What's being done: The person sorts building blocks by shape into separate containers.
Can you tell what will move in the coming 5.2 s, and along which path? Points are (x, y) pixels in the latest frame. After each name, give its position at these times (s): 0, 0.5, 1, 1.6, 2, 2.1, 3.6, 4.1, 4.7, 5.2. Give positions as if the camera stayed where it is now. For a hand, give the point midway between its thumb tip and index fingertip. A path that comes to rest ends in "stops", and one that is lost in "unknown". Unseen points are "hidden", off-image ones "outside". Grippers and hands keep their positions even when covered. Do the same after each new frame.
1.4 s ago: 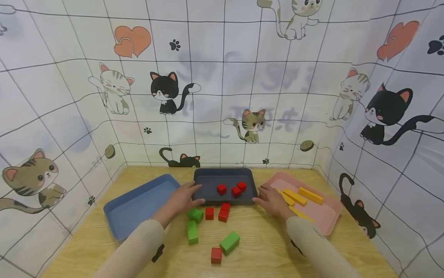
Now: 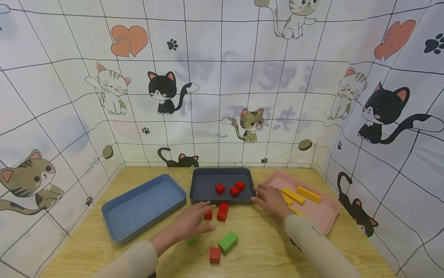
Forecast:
red cube block: (215, 256) (215, 256) (215, 256) (215, 256) (215, 256) (215, 255) (205, 195) (205, 182) (205, 182) (202, 187)
left hand: (217, 216) (217, 219) (220, 229) (220, 247) (217, 255) (216, 256) (207, 196) (207, 183) stops

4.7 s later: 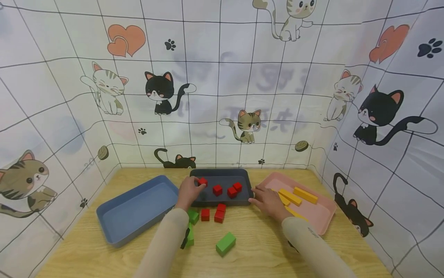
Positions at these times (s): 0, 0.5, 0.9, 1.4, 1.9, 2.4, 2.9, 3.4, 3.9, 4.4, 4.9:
red cube block: (203, 183) (200, 188) (197, 193) stops
left hand: (205, 184) (204, 184) (202, 183) (203, 186) (207, 195) (207, 206) (206, 210) (206, 212) (207, 214) (208, 213) (208, 208)

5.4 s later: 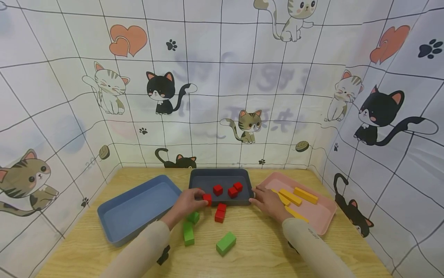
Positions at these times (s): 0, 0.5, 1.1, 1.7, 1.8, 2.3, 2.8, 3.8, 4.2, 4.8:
red cube block: (207, 199) (207, 190) (208, 183) (206, 191) stops
left hand: (209, 200) (209, 190) (209, 183) (209, 184) (208, 183) (209, 181) (213, 186) (221, 207) (223, 212) (223, 215)

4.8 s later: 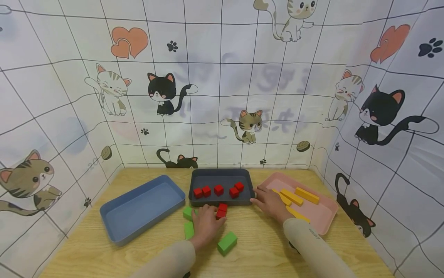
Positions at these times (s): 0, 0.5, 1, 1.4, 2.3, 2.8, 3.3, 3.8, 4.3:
red cube block: (221, 215) (219, 213) (215, 207) (213, 201) (207, 175) (204, 174) (204, 177) (203, 185) (203, 185)
left hand: (224, 215) (222, 215) (218, 209) (216, 201) (209, 174) (208, 176) (206, 177) (207, 175) (214, 181)

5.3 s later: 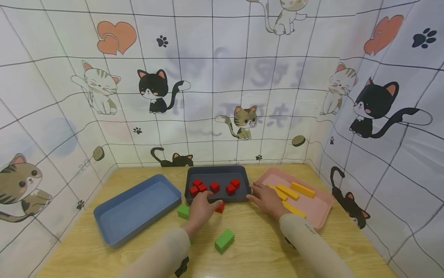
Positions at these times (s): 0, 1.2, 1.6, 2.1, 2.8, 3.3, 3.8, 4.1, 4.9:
red cube block: (220, 208) (220, 208) (219, 205) (219, 205) (222, 196) (222, 183) (224, 192) stops
left hand: (220, 198) (222, 208) (222, 207) (222, 207) (226, 196) (224, 183) (224, 183) (223, 181) (214, 182)

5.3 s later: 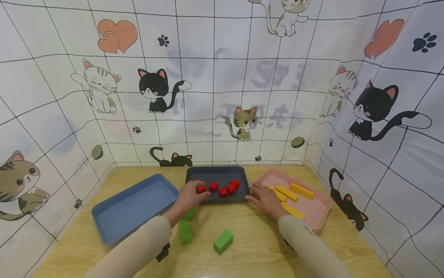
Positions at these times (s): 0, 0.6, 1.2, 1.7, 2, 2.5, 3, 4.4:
green rectangular block: (223, 241) (223, 241) (223, 241) (224, 241) (224, 240) (222, 237) (218, 224) (172, 179)
left hand: (210, 189) (215, 204) (224, 230) (227, 240) (225, 243) (222, 241) (218, 226) (172, 179)

